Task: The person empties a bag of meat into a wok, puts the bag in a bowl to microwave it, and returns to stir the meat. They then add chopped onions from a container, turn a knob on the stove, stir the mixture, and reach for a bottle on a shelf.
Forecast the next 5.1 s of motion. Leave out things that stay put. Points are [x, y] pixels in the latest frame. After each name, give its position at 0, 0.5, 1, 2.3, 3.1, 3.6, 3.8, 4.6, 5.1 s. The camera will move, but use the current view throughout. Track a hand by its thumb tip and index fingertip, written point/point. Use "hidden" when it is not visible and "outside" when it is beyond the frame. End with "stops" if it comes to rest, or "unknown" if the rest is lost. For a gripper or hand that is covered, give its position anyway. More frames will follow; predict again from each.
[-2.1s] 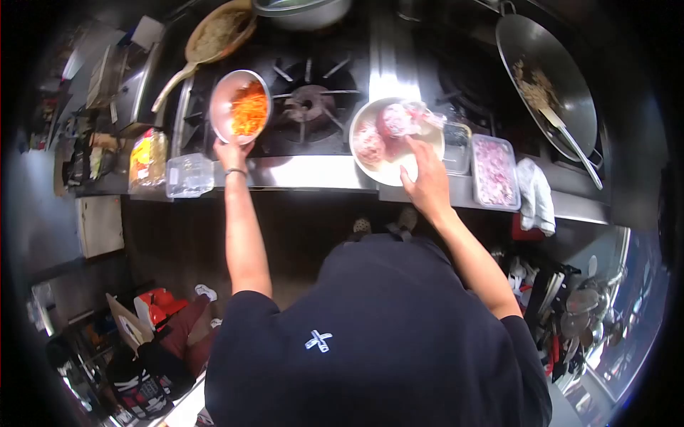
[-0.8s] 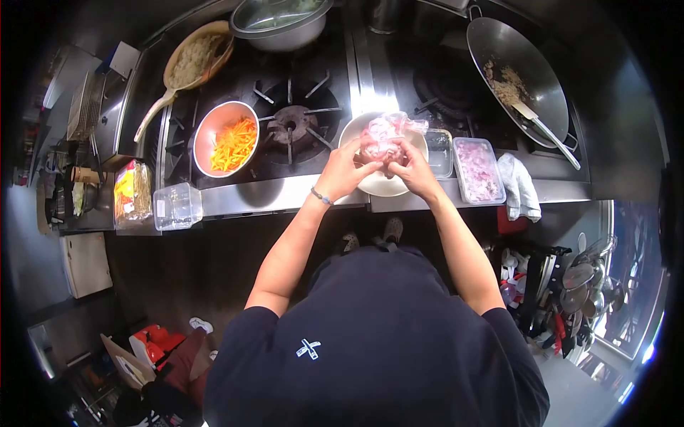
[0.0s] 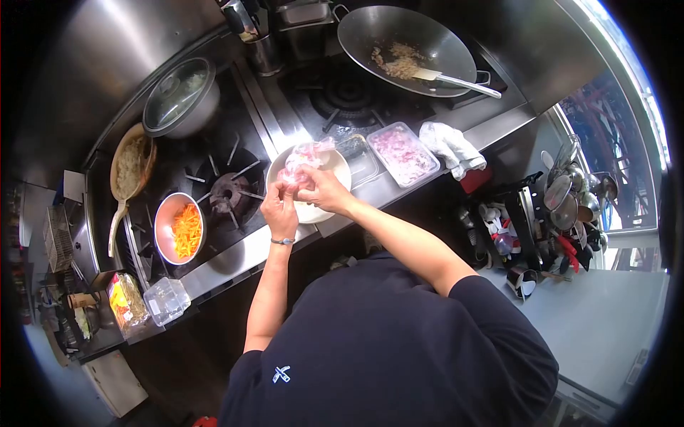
clear plastic bag for chopped meat: [295, 178] [291, 177] [293, 178] [425, 28] [418, 28] [418, 30] [414, 29] [419, 31] [423, 31]
left hand: [293, 180]/[288, 183] [298, 181]/[281, 170] [271, 174]/[280, 166] [416, 18]/[418, 22] [406, 17]/[412, 18] [404, 23]/[399, 19] [402, 23]/[397, 24] [402, 30]/[404, 29] [407, 22]/[409, 23]
right hand: [297, 190]/[298, 175] [301, 170]/[289, 164] [304, 172]/[293, 162] [428, 26]/[423, 26] [418, 30]/[414, 31] [424, 36]/[414, 28] [425, 34]/[415, 26] [426, 37]/[420, 31] [429, 29]/[424, 30]

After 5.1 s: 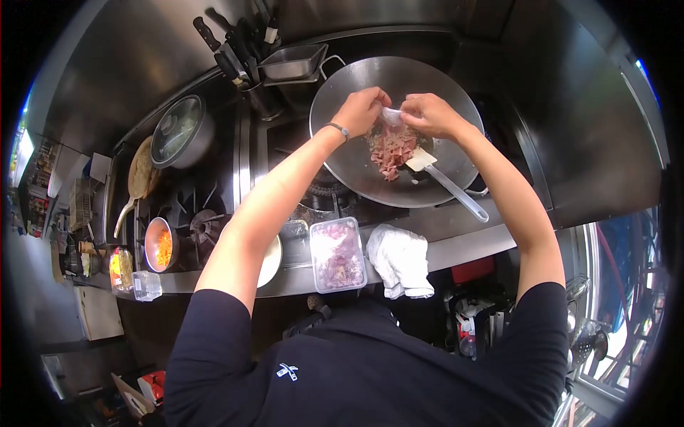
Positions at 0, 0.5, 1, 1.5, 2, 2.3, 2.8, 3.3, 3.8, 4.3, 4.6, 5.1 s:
clear plastic bag for chopped meat: [392, 116] [399, 103] [406, 98] [413, 101] [406, 102] [401, 104] [404, 105] [405, 106] [398, 108] [400, 111] [399, 102] [403, 105]
left hand: [378, 100]/[384, 99] [379, 84]/[390, 83] [387, 86]/[396, 86] [400, 88]/[405, 96] [396, 84]/[398, 93] [395, 103]/[389, 98] [398, 101]/[397, 102] [397, 88]/[401, 95] [391, 85]/[402, 91] [400, 98]/[404, 97] [390, 86]/[393, 90] [399, 90]/[397, 104]
right hand: [405, 112]/[403, 110] [409, 90]/[403, 95] [421, 85]/[412, 86] [422, 84]/[418, 99] [408, 104]/[409, 97] [406, 100]/[414, 94] [406, 103]/[406, 93] [404, 101]/[402, 97] [406, 99]/[400, 92] [399, 101]/[398, 98] [403, 98]/[407, 104] [404, 104]/[405, 109]

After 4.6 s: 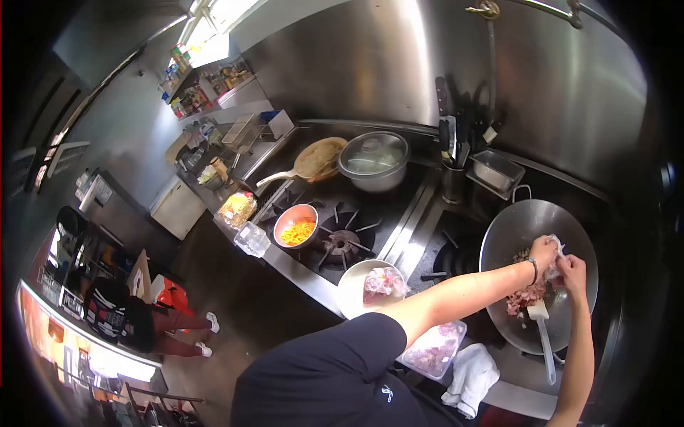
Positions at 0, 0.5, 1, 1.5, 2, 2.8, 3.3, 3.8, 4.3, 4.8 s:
clear plastic bag for chopped meat: [555, 257] [556, 262] [563, 278] [563, 277] [555, 280] [555, 278] [559, 279] [558, 276] [565, 260] [550, 247]
left hand: [555, 241]/[556, 245] [560, 249]/[552, 258] [563, 252]/[563, 270] [568, 276]/[569, 279] [558, 290]/[551, 289] [555, 279]/[552, 274] [556, 279]/[552, 274] [553, 274]/[551, 263] [564, 262]/[565, 258] [553, 237]/[556, 235]
right hand: [558, 256]/[559, 262] [558, 263]/[556, 267] [572, 263]/[565, 265] [582, 276]/[574, 275] [557, 283]/[561, 284] [558, 286]/[556, 285] [560, 287]/[562, 287] [558, 277]/[560, 283] [571, 267]/[568, 266] [574, 257]/[573, 256]

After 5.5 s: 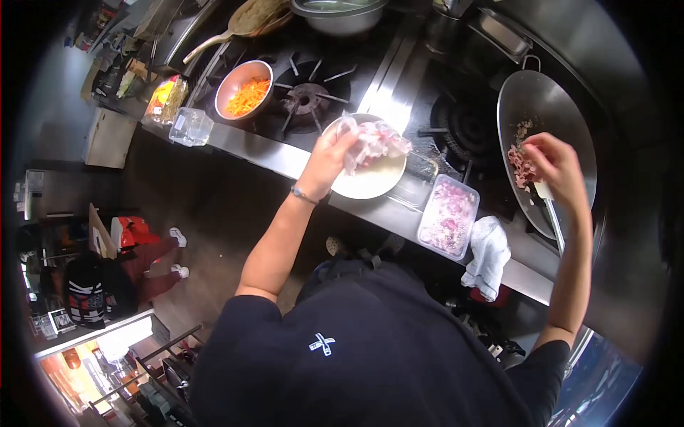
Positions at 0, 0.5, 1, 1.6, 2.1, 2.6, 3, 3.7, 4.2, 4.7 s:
clear plastic bag for chopped meat: [351, 142] [344, 169] hidden hidden hidden hidden hidden hidden hidden hidden
knotted plastic bag of red meat: [383, 141] [365, 141] [365, 138] [246, 145] [135, 182] [125, 151] [129, 118] [137, 103] stops
white bowl: [363, 158] [363, 158] [362, 156] [243, 151] [135, 183] [124, 153] [122, 118] [137, 102] stops
left hand: [358, 127]/[369, 127] [350, 168]/[347, 152] [322, 157]/[310, 137] [214, 168]/[216, 150] [135, 203]/[133, 197] [122, 167]/[126, 166] [118, 128]/[122, 126] [130, 102]/[131, 94] [132, 98]/[135, 98] [128, 102]/[129, 99]
right hand: [527, 145]/[524, 146] [371, 159]/[381, 133] [347, 151]/[373, 121] [237, 167]/[236, 127] [131, 191]/[127, 171] [121, 158]/[120, 143] [124, 127]/[124, 112] [133, 111]/[132, 101] [134, 106]/[139, 95] [134, 104]/[137, 100]

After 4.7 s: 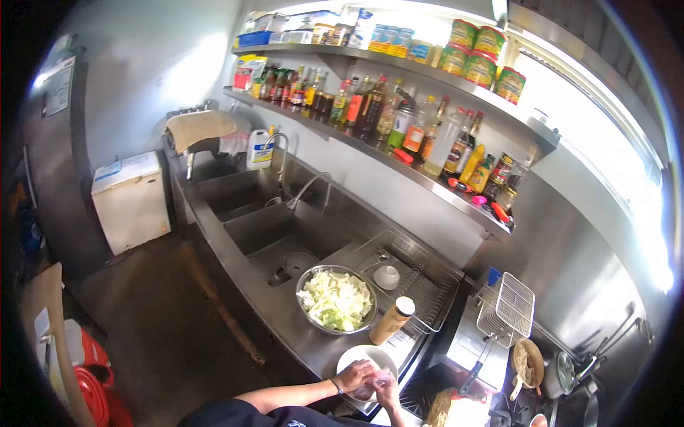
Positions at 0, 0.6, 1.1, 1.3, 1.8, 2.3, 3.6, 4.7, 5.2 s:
left hand: [376, 375]/[377, 368] [369, 364]/[370, 362] [369, 353]/[369, 348] [376, 356]/[376, 352] [378, 374]/[381, 362] [371, 368]/[372, 363] [337, 374]/[339, 368] unknown
right hand: [370, 378]/[374, 373] [371, 382]/[374, 378] [369, 383]/[380, 375] [376, 381]/[384, 373] [394, 374]/[392, 369] [373, 375]/[371, 373] [378, 387]/[383, 381] unknown

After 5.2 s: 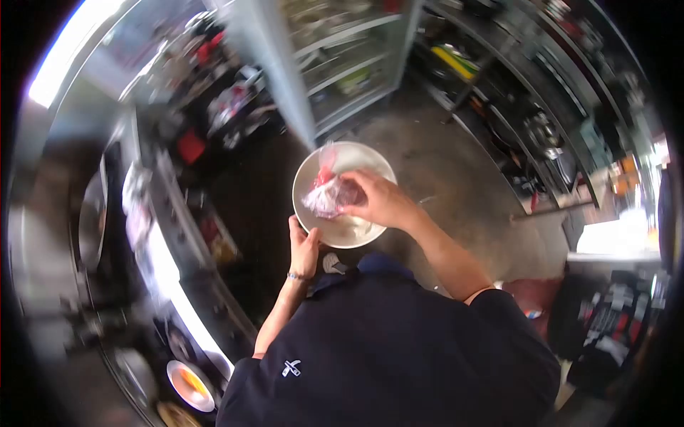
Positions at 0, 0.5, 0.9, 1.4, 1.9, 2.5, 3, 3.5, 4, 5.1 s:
knotted plastic bag of red meat: [332, 195] [448, 123] [481, 69] outside outside hidden hidden hidden hidden hidden
white bowl: [344, 195] [452, 131] [486, 77] outside outside hidden hidden hidden hidden hidden
left hand: [319, 224]/[310, 209] [428, 125]/[427, 117] [465, 64]/[464, 62] outside outside outside outside outside outside [395, 65]/[393, 69]
right hand: [346, 206]/[345, 171] [477, 129]/[492, 118] [508, 81]/[506, 84] [512, 64]/[509, 68] [508, 65]/[504, 70] [511, 64]/[507, 72] [511, 64]/[505, 69] [511, 62]/[505, 67] [510, 64]/[503, 67] [449, 31]/[450, 33]

